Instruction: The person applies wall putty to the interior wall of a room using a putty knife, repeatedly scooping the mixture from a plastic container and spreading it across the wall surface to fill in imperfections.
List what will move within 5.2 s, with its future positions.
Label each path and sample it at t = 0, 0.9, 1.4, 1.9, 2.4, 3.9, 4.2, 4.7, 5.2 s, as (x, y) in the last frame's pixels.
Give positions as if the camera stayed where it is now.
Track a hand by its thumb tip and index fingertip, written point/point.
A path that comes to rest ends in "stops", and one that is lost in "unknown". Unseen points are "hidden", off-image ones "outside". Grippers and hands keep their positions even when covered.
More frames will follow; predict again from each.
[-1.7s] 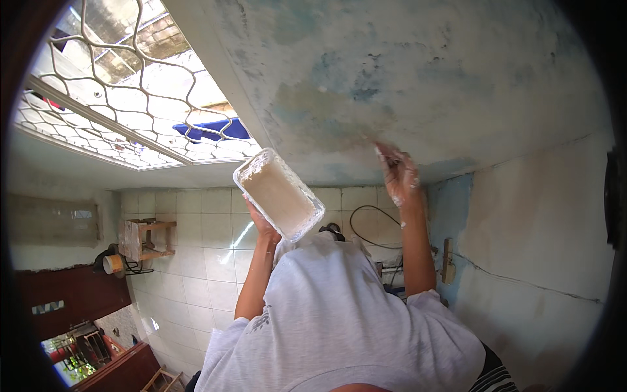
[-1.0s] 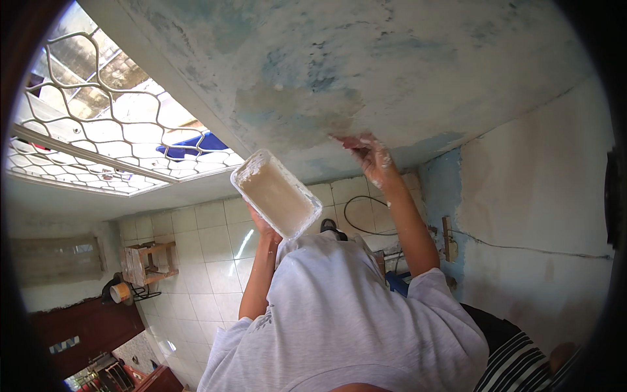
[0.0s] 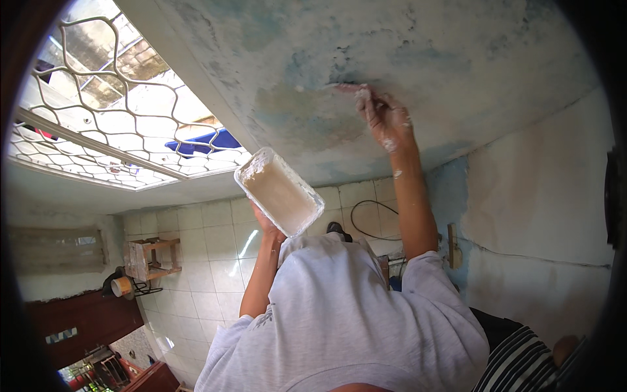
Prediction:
rectangular plastic putty container: (279, 192) (272, 186) (260, 187) (250, 188) (245, 188) (288, 192) (299, 187) (295, 196) (251, 197)
red putty knife: (355, 90) (380, 129) (390, 138) (354, 128) (288, 115) (313, 195) (342, 190) (360, 161) (258, 111)
left hand: (253, 197)/(273, 182) (243, 183)/(263, 174) (235, 182)/(254, 174) (234, 186)/(247, 178) (231, 188)/(249, 181) (257, 180)/(284, 172) (277, 176)/(302, 171) (268, 189)/(290, 182) (226, 189)/(247, 182)
right hand: (381, 94)/(368, 90) (379, 127)/(377, 129) (383, 138)/(382, 140) (350, 144)/(350, 138) (291, 135)/(293, 122) (325, 196)/(328, 187) (359, 195)/(357, 186) (374, 173)/(372, 164) (247, 130)/(256, 106)

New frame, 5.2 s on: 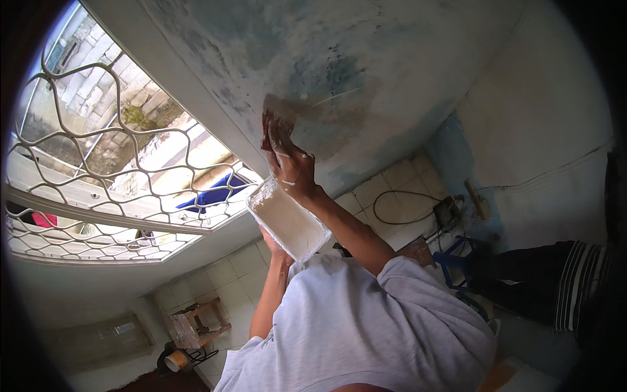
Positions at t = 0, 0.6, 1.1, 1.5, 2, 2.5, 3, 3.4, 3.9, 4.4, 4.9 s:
rectangular plastic putty container: (288, 219) (276, 227) (267, 227) (271, 225) (268, 221) (266, 219) (259, 220) (264, 218) (264, 218) (266, 216) (278, 217)
red putty knife: (275, 127) (264, 106) (337, 99) (377, 104) (317, 124) (259, 126) (285, 73) (361, 142) (265, 105) (305, 66) (333, 174)
left hand: (262, 219)/(279, 206) (255, 228)/(273, 214) (256, 231)/(271, 217) (252, 227)/(268, 213) (251, 224)/(267, 210) (252, 222)/(266, 208) (247, 222)/(262, 210) (246, 220)/(264, 208) (246, 219)/(264, 207) (254, 218)/(268, 205) (259, 229)/(272, 211)
right hand: (269, 150)/(273, 123) (260, 135)/(260, 113) (333, 98)/(339, 91) (376, 105)/(372, 107) (319, 137)/(323, 121) (262, 146)/(265, 127) (272, 85)/(278, 83) (358, 136)/(357, 139) (266, 125)/(272, 105) (295, 78)/(301, 66) (343, 169)/(341, 167)

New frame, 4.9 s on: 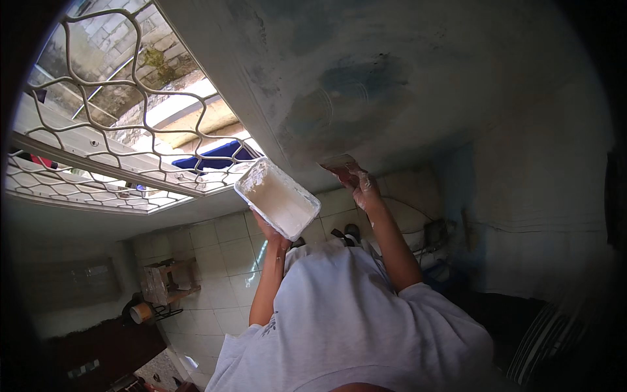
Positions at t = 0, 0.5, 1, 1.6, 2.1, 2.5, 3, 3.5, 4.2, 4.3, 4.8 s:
rectangular plastic putty container: (277, 199) (298, 194) (315, 193) (314, 198) (312, 203) (293, 203) (275, 213) (266, 216) (271, 210) (271, 209) (265, 210)
red putty knife: (343, 171) (451, 68) (354, 122) (417, 124) (383, 151) (385, 74) (388, 87) (411, 109) (353, 38) (315, 31) (380, 95)
left hand: (256, 206)/(272, 192) (275, 206)/(289, 187) (292, 208)/(305, 187) unknown
right hand: (354, 168)/(352, 165) (477, 91)/(445, 70) (373, 121)/(360, 121) (430, 135)/(423, 128) (385, 150)/(383, 150) (392, 72)/(388, 86) (378, 88)/(392, 78) (406, 121)/(405, 121) (344, 90)/(353, 53) (319, 64)/(311, 25) (379, 122)/(383, 109)

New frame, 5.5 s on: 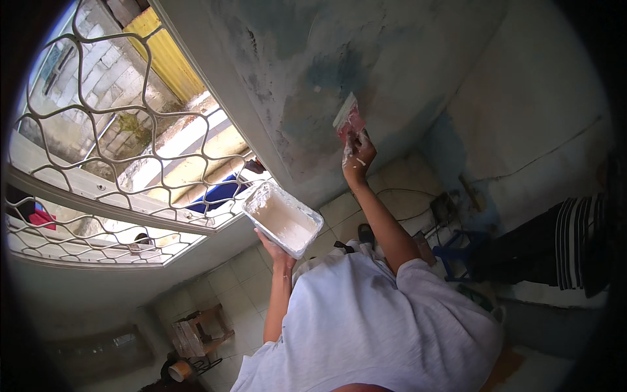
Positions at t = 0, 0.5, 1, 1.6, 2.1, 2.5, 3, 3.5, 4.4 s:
rectangular plastic putty container: (283, 219) (274, 224) (278, 221) (283, 225) (296, 207) (297, 209) (300, 215) (312, 200) (318, 201)
red putty knife: (349, 119) (286, 138) (346, 169) (332, 151) (363, 14) (364, 141) (345, 158) (364, 56) (358, 150)
left hand: (257, 228)/(272, 211) (254, 233)/(269, 215) (256, 234)/(271, 215) (261, 240)/(272, 218) (274, 221)/(288, 202) (275, 223)/(287, 203) (280, 229)/(291, 209) (291, 214)/(302, 197) (298, 216)/(309, 197)
right hand: (352, 134)/(351, 128) (289, 150)/(288, 150) (348, 162)/(348, 161) (336, 147)/(333, 144) (399, 13)/(377, 13) (375, 142)/(372, 141) (349, 156)/(347, 154) (387, 43)/(368, 49) (363, 145)/(359, 146)

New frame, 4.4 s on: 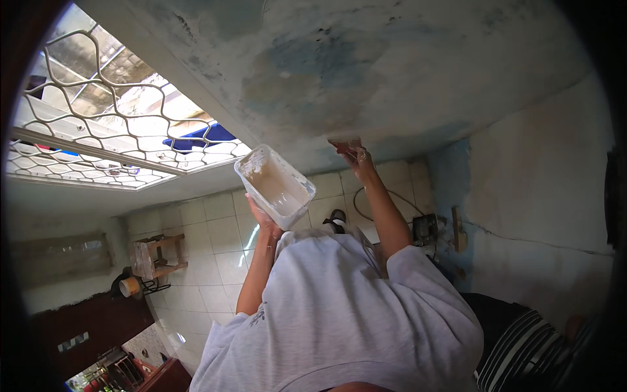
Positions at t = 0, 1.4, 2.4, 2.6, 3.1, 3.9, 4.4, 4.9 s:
rectangular plastic putty container: (275, 186) (260, 203) (242, 186) (234, 188) (220, 188) (240, 190) (261, 198) (271, 191)
red putty knife: (346, 147) (319, 144) (320, 62) (311, 24) (237, 73) (242, 172) (256, 197) (282, 185)
left hand: (249, 194)/(269, 179) (234, 217)/(252, 197) (211, 188)/(235, 176) (203, 190)/(226, 177) (197, 191)/(217, 177) (204, 188)/(227, 174) (222, 197)/(248, 183) (235, 188)/(262, 171)
right hand: (352, 144)/(349, 143) (322, 138)/(321, 141) (325, 94)/(328, 89) (294, 55)/(301, 23) (244, 99)/(235, 78) (252, 171)/(258, 166) (261, 210)/(260, 192) (298, 175)/(298, 160)

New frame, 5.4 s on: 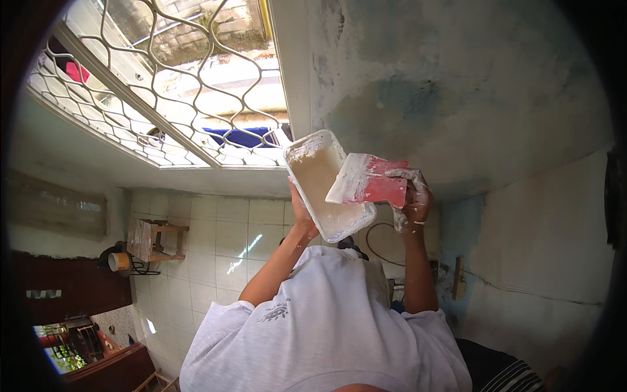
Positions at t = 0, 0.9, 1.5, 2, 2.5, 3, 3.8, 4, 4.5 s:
rectangular plastic putty container: (326, 186) (319, 179) (315, 174) (309, 176) (310, 179) (308, 179) (313, 177) stops
red putty knife: (370, 180) (371, 59) (375, 85) (412, 97) (372, 100) (346, 114) (420, 77) (449, 71) (495, 45)
right hand: (384, 195)/(392, 170) (377, 73)/(392, 93) (386, 96)/(394, 93) (412, 110)/(424, 110) (381, 113)/(391, 112) (353, 126)/(362, 124) (433, 88)/(443, 86) (454, 85)/(464, 85) (501, 57)/(510, 67)

